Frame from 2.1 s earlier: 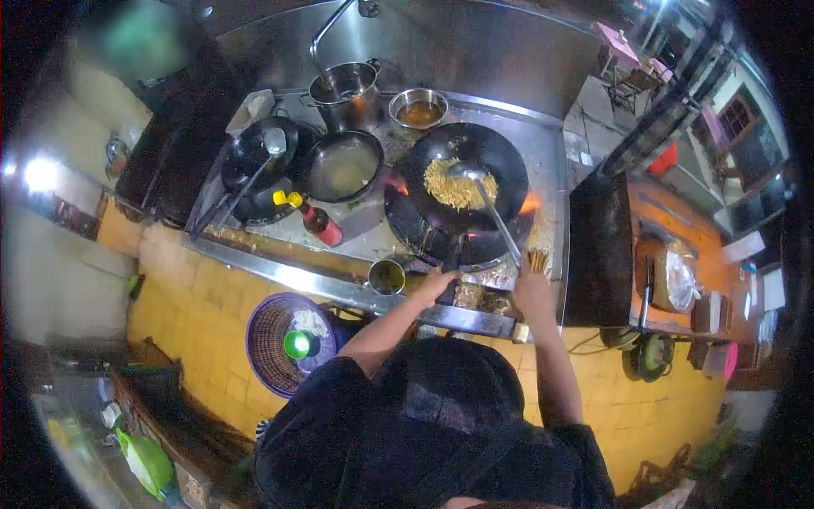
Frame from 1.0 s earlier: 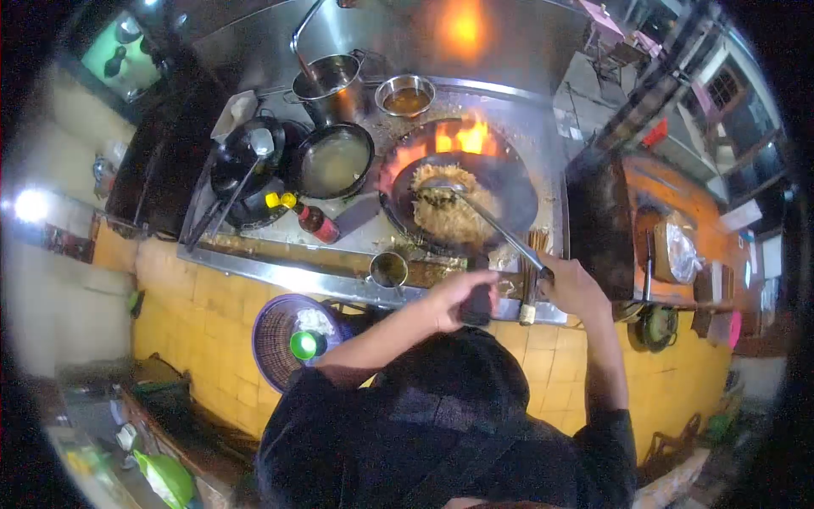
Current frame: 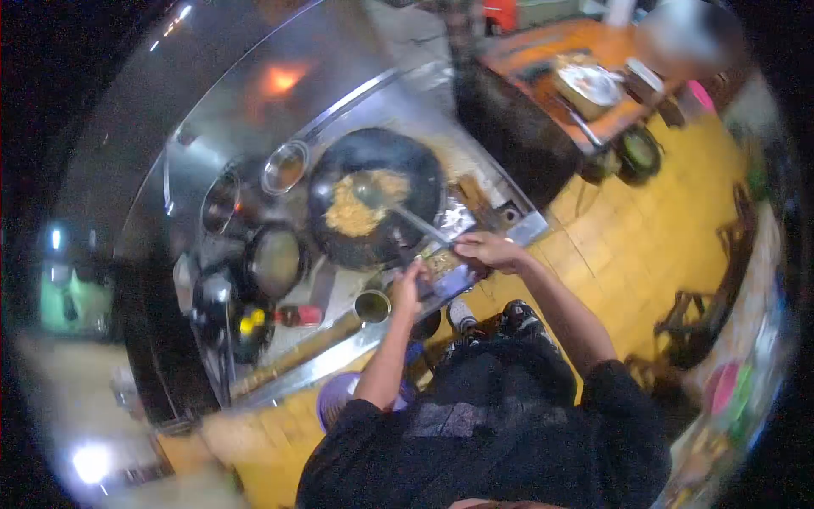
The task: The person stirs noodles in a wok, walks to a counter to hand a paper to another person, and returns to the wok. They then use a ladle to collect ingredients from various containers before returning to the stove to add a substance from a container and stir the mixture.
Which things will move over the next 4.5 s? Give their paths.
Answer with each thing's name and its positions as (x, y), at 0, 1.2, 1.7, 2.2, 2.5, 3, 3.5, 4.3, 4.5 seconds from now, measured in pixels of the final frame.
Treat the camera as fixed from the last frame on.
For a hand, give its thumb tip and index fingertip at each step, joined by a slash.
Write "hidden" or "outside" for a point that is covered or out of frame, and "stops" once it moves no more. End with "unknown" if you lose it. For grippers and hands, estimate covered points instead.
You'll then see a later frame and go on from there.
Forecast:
long metal ladle: (413, 221) hidden hidden (390, 203) stops
translucent plastic container: hidden (652, 492) (671, 340) (531, 279) (474, 265) (424, 206) (397, 190) (368, 201) (347, 216)
small metal spoon: hidden (641, 493) (668, 353) (562, 294) (500, 271) (455, 193) (439, 179) (394, 201) (369, 198)
left hand: (419, 261)/(420, 267) (662, 323)/(655, 321) (665, 349)/(661, 312) (530, 325)/(490, 282) (475, 306)/(432, 276) (434, 237)/(385, 226) (405, 225)/(353, 211) (386, 222)/(348, 223) (367, 237)/(332, 241)
right hand: (457, 248)/(453, 245) (639, 493)/(640, 490) (670, 370)/(665, 369) (585, 297)/(586, 294) (518, 270)/(514, 265) (475, 197)/(464, 186) (459, 171)/(448, 169) (417, 178)/(410, 185) (389, 176)/(386, 183)

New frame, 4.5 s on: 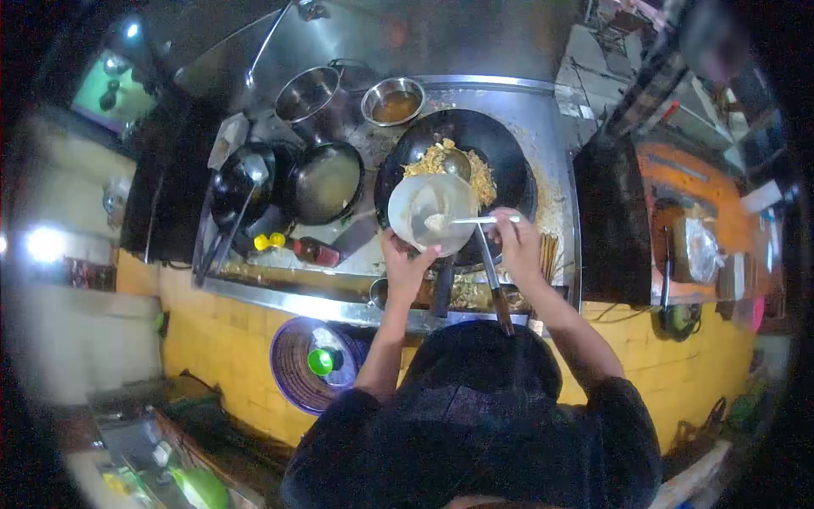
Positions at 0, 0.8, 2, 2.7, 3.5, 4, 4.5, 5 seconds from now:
translucent plastic container: (432, 214) (431, 207) (418, 199) (421, 199) (422, 194) (376, 195) (409, 199) (363, 220)
small metal spoon: (468, 220) (452, 240) (452, 197) (441, 208) (441, 208) (457, 165) (437, 206) (453, 166)
left hand: (438, 249)/(400, 225) (440, 244)/(402, 216) (417, 239)/(380, 200) (421, 227)/(390, 203) (416, 225)/(389, 190) (379, 217)/(351, 206) (397, 213)/(376, 197) (352, 229)/(335, 237)
right hand: (503, 216)/(493, 218) (479, 242)/(469, 242) (470, 213)/(459, 205) (479, 198)/(470, 203) (465, 200)/(459, 205) (478, 167)/(478, 167) (449, 196)/(448, 200) (469, 166)/(464, 163)

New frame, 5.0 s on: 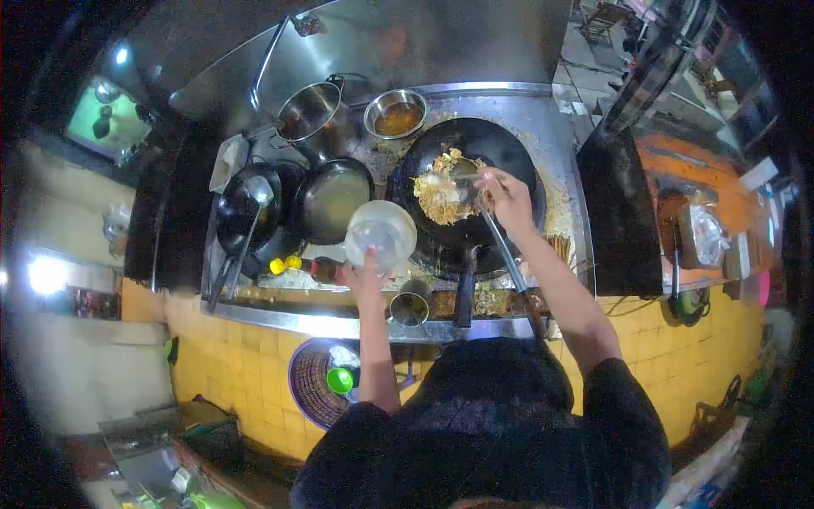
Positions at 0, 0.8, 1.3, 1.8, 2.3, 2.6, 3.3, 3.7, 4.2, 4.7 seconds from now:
black wok with noodles: (467, 181) (467, 181) (467, 181) (467, 181) (467, 181) (467, 181) (470, 180) (466, 203) (469, 219) (462, 178)
long metal ladle: (497, 238) (497, 238) (497, 238) (497, 238) (497, 238) (493, 221) (484, 227) (507, 275) (535, 237) (513, 204)
translucent plastic container: (380, 237) (617, 388) outside hidden hidden hidden hidden hidden hidden hidden
small metal spoon: (469, 177) (630, 385) outside hidden hidden hidden hidden hidden hidden hidden
left hand: (372, 246)/(352, 255) (602, 386)/(605, 351) (601, 499)/(617, 481) (586, 451)/(589, 427) (470, 382)/(456, 365) (431, 372)/(421, 359) (483, 282)/(488, 295) (484, 295)/(483, 303) (511, 343)/(508, 354) (481, 281)/(481, 288)
right hand: (486, 176)/(480, 173) (631, 411)/(636, 400) outside outside (546, 298)/(561, 276) (514, 278)/(517, 267) (509, 289)/(509, 270) (575, 332)/(567, 303) (585, 297)/(585, 274) (534, 258)/(537, 248)

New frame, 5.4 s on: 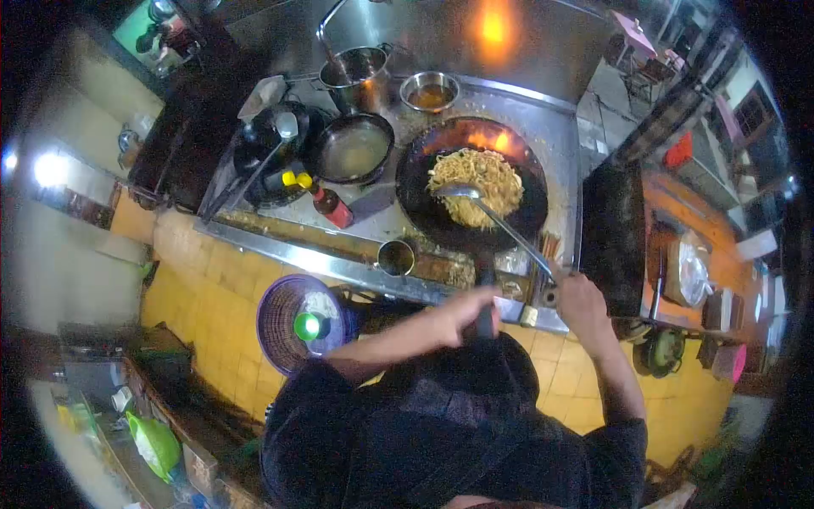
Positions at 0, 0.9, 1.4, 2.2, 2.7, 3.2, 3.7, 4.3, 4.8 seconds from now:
black wok with noodles: (473, 193) (474, 162) (476, 161) (474, 187) (477, 198) (476, 188) (478, 187) (476, 185) (476, 195)
long metal ladle: (506, 228) (533, 202) (498, 210) (519, 238) (527, 233) (520, 245) (523, 232) (524, 245) (521, 234)
left hand: (498, 290)/(496, 300) (475, 255)/(474, 258) (475, 252)/(476, 259) (478, 259)/(476, 267) (496, 308)/(493, 321) (487, 267)/(484, 278) (488, 284)/(487, 297) (477, 266)/(477, 276) (496, 299)/(496, 311)
right hand: (567, 288)/(556, 259) (534, 267)/(541, 245) (527, 272)/(530, 251) (560, 294)/(557, 267) (564, 293)/(563, 265) (563, 303)/(557, 272) (564, 294)/(559, 261) (560, 303)/(557, 270) (560, 295)/(557, 269)

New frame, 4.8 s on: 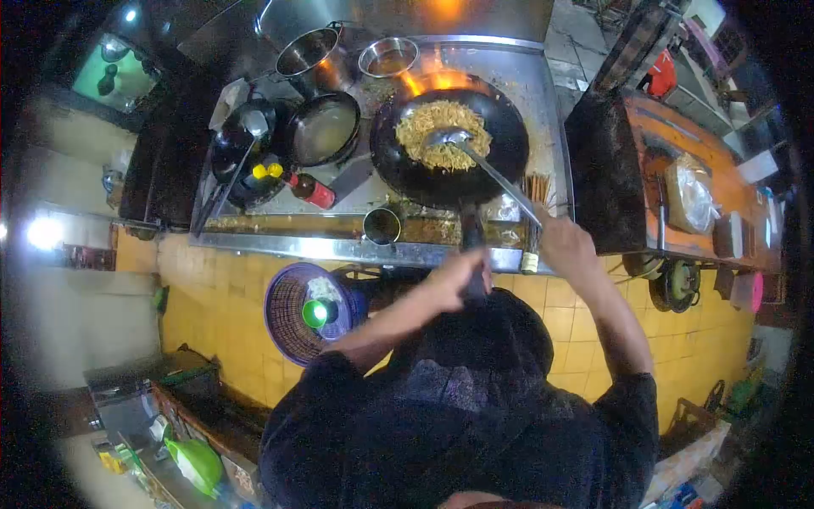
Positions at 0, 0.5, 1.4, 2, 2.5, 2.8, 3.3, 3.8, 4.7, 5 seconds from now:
black wok with noodles: (449, 148) (453, 151) (436, 130) (435, 116) (435, 116) (434, 116) (438, 115) (440, 138) (445, 159) (444, 144)
long metal ladle: (496, 176) (494, 190) (492, 129) (470, 161) (479, 148) (481, 130) (470, 154) (476, 175) (491, 179) (491, 183)
left hand: (484, 249)/(487, 261) (490, 247)/(490, 265) (463, 214)/(464, 219) (460, 204)/(455, 209) (459, 204)/(455, 206) (459, 205)/(458, 209) (458, 205)/(459, 214) (462, 203)/(461, 213) (491, 267)/(492, 279) (473, 244)/(477, 253)
right hand: (553, 235)/(545, 207) (557, 250)/(547, 213) (533, 215)/(536, 181) (493, 198)/(491, 195) (504, 193)/(496, 194) (500, 190)/(508, 174) (508, 205)/(511, 193) (544, 223)/(534, 193) (548, 239)/(539, 217) (545, 242)/(539, 218)

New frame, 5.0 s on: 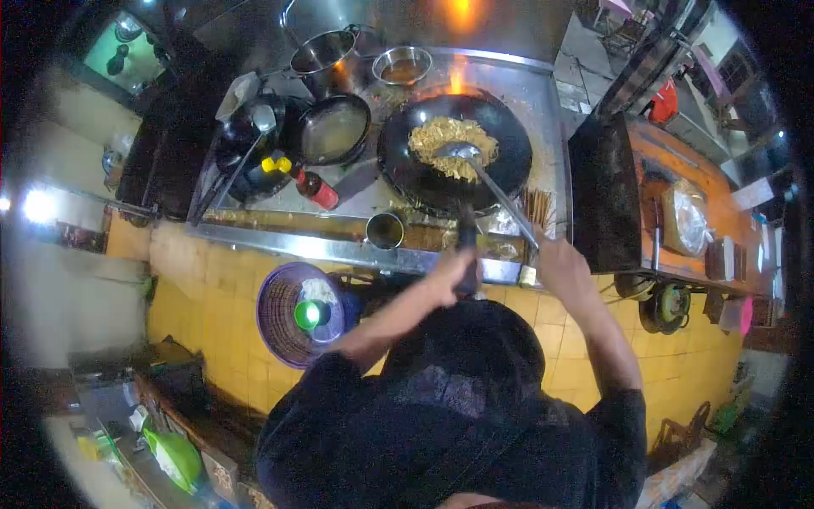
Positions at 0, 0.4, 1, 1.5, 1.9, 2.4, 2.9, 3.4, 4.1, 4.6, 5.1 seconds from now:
black wok with noodles: (455, 154) (459, 159) (459, 143) (455, 128) (456, 125) (455, 160) (453, 155) (457, 170) (459, 163) (460, 160) (457, 148)
long metal ladle: (499, 195) (500, 194) (516, 164) (521, 156) (484, 177) (489, 188) (498, 199) (496, 192) (501, 199) (500, 205) (492, 205)
left hand: (477, 253)/(479, 262) (484, 262)/(483, 271) (469, 236)/(467, 242) (465, 217)/(461, 221) (463, 219)/(460, 224) (481, 210)/(477, 221) (474, 235)/(477, 246) (487, 271)/(491, 282) (486, 269)/(488, 280) (482, 270)/(481, 281) (460, 223)/(460, 233)
right hand: (547, 254)/(543, 231) (545, 258)/(541, 228) (557, 243)/(561, 209) (519, 222)/(522, 205) (524, 221)/(522, 201) (555, 238)/(544, 213) (545, 259)/(546, 244) (542, 260)/(544, 238) (544, 264)/(546, 241) (554, 261)/(549, 245) (538, 263)/(533, 243)

